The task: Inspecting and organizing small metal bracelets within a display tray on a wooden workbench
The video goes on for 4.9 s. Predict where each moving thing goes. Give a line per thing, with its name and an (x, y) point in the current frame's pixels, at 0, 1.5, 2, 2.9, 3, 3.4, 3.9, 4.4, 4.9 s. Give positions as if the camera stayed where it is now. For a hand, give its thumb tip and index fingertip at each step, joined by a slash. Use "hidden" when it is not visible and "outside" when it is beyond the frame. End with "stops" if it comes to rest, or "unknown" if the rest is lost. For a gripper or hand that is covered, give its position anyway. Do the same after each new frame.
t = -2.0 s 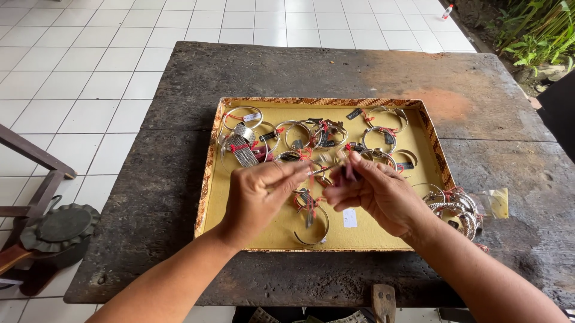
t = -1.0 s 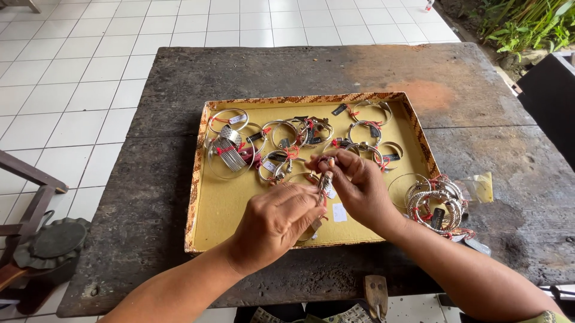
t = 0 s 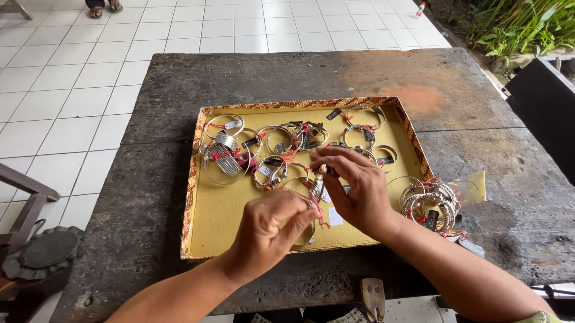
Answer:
twisted silver cuff bracelet with tag: (318, 186) (293, 159) (309, 178) (319, 189) (316, 188) (320, 191) (315, 187) (332, 195) (338, 201)
small maroon polishing cloth: (323, 169) (314, 160) (312, 167) (317, 167) (316, 171) (316, 175) (333, 175) (320, 177) (314, 187)
left hand: (317, 214)/(307, 230) (291, 184)/(295, 191) (306, 200)/(309, 204) (308, 214)/(313, 217) (310, 214)/(313, 215) (316, 216)/(318, 217) (309, 209)/(308, 223) (321, 230)/(322, 217) (330, 233)/(333, 229)
right hand: (324, 169)/(313, 168) (329, 158)/(315, 147) (327, 165)/(305, 158) (321, 184)/(301, 159) (319, 180)/(298, 172) (316, 179)/(307, 179) (322, 176)/(323, 177) (327, 182)/(306, 156) (315, 191)/(307, 187)

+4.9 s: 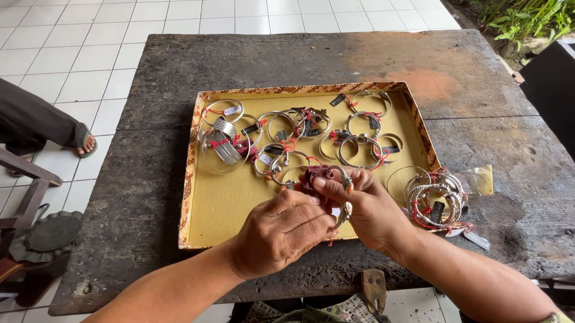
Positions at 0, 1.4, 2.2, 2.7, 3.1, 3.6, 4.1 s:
twisted silver cuff bracelet with tag: (340, 196) (340, 191) (305, 170) (302, 170) (310, 177) (297, 158) (326, 179)
small maroon polishing cloth: (314, 179) (314, 183) (328, 173) (327, 163) (321, 165) (342, 144) (311, 169)
left hand: (331, 229)/(333, 225) (319, 221)/(330, 212) (277, 165)/(297, 175) (283, 164)/(296, 173) (299, 178)/(311, 188) (280, 159)/(293, 162) (319, 199)/(314, 205)
right hand: (315, 184)/(307, 179) (316, 184)/(316, 191) (326, 152)/(328, 178) (326, 144)/(316, 131) (321, 165)/(320, 158) (347, 125)/(329, 138) (310, 163)/(300, 168)

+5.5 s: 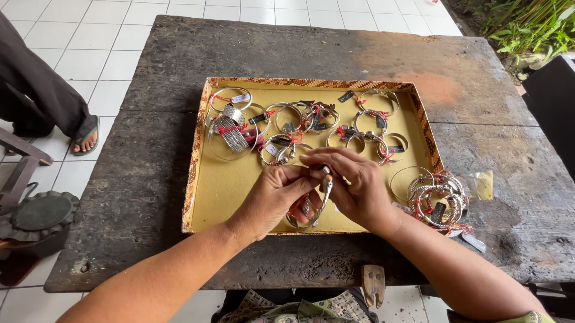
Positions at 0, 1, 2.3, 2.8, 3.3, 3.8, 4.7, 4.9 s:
twisted silver cuff bracelet with tag: (318, 197) (327, 154) (338, 180) (336, 180) (343, 194) (344, 142) (344, 143) (346, 154)
small maroon polishing cloth: (321, 169) (347, 166) (325, 165) (332, 182) (314, 176) (352, 157) (346, 160) (340, 161)
left hand: (319, 178)/(325, 182) (318, 174)/(321, 169) (329, 200)/(332, 196) (338, 207)/(334, 212) (330, 209)/(335, 203) (353, 225)/(350, 203) (331, 165)/(332, 152) (343, 182)/(347, 169)
right hand: (312, 173)/(305, 158) (335, 148)/(329, 145) (322, 157)/(304, 163) (327, 163)/(317, 156) (320, 164)/(299, 180) (353, 133)/(339, 151) (350, 134)/(337, 163) (344, 138)/(334, 162)

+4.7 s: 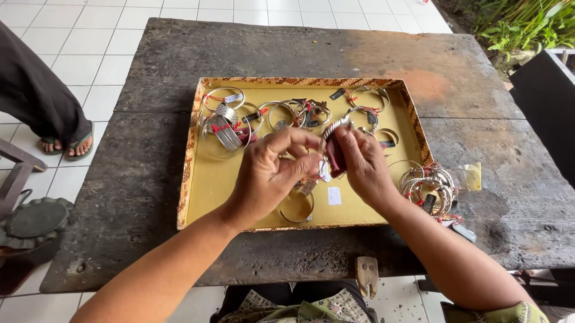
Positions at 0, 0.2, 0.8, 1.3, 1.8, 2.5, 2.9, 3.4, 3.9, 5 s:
twisted silver cuff bracelet with tag: (332, 137) (335, 148) (336, 159) (311, 148) (309, 151) (313, 157) (322, 169) (302, 154) (314, 161) (319, 150)
small maroon polishing cloth: (336, 154) (330, 156) (317, 156) (329, 159) (342, 143) (322, 147) (319, 153) (316, 145) (327, 145) (308, 151)
left hand: (320, 158)/(321, 145) (331, 174)/(335, 162) (330, 180)/(331, 182) (295, 152)/(311, 159) (294, 154)/(306, 160) (303, 163)/(313, 169) (325, 191)/(326, 194) (295, 160)/(305, 167) (310, 174)/(316, 177) (314, 170)/(324, 169)
right hand: (339, 129)/(327, 158) (333, 133)/(325, 157) (318, 145)/(314, 176) (333, 144)/(335, 166) (339, 125)/(338, 137) (324, 151)/(323, 132) (319, 158)/(320, 157) (324, 146)/(316, 141) (319, 151)/(318, 152) (318, 155)/(323, 155)

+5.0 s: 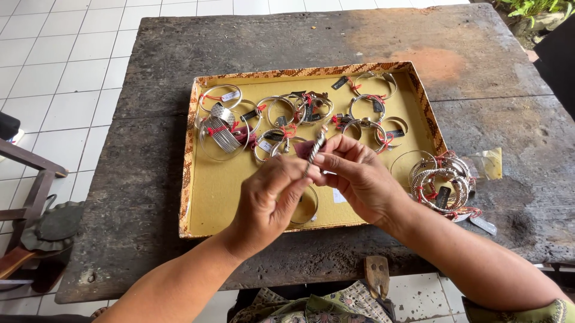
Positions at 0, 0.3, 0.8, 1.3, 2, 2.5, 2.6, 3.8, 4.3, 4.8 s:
twisted silver cuff bracelet with tag: (315, 151) (333, 169) (307, 158) (309, 162) (307, 153) (313, 159) (309, 160) (322, 175) (307, 164) (307, 159)
small maroon polishing cloth: (305, 151) (313, 157) (320, 147) (318, 152) (328, 146) (331, 149) (330, 154) (328, 172) (318, 152) (339, 129)
left hand: (309, 176)/(320, 173) (327, 198)/(329, 197) (296, 174)/(309, 179) (300, 172)/(313, 178) (287, 150)/(299, 147) (300, 162)/(309, 153) (292, 155)/(302, 145) (308, 165)/(316, 167) (301, 159)/(306, 162) (295, 159)/(305, 160)
right hand: (316, 155)/(322, 154) (316, 160)/(330, 158) (321, 153)/(333, 153) (310, 157)/(321, 155) (336, 140)/(345, 138) (328, 153)/(339, 148) (332, 149)/(343, 144) (325, 159)/(324, 165) (313, 156)/(308, 138) (342, 122)/(330, 122)

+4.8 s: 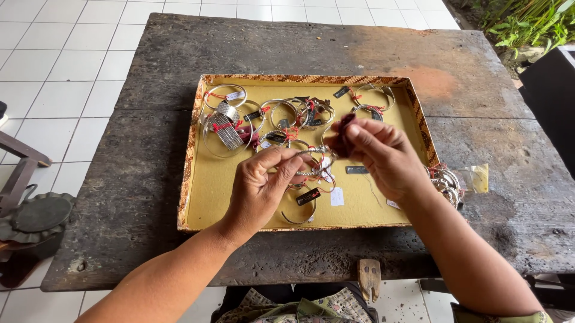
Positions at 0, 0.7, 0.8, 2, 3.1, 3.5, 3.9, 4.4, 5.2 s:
twisted silver cuff bracelet with tag: (314, 161) (307, 168) (307, 169) (315, 169) (300, 165) (298, 157) (295, 159) (288, 166) (284, 163)
small maroon polishing cloth: (345, 135) (324, 163) (329, 161) (333, 152) (318, 158) (311, 168) (323, 153) (305, 166) (304, 165)
left hand: (302, 161)/(311, 162) (298, 155)/(303, 154) (297, 158)/(303, 158) (302, 163)/(305, 165) (287, 151)/(293, 160) (286, 147)/(299, 131) (284, 139)/(299, 121) (278, 136)/(292, 133) (271, 135)/(289, 125)
right hand: (348, 129)/(336, 128) (321, 161)/(324, 159) (321, 170)/(325, 167) (336, 147)/(320, 154) (312, 167)/(309, 158) (310, 168)/(309, 166) (309, 157)/(301, 160) (297, 167)/(300, 160) (295, 163)/(297, 156)

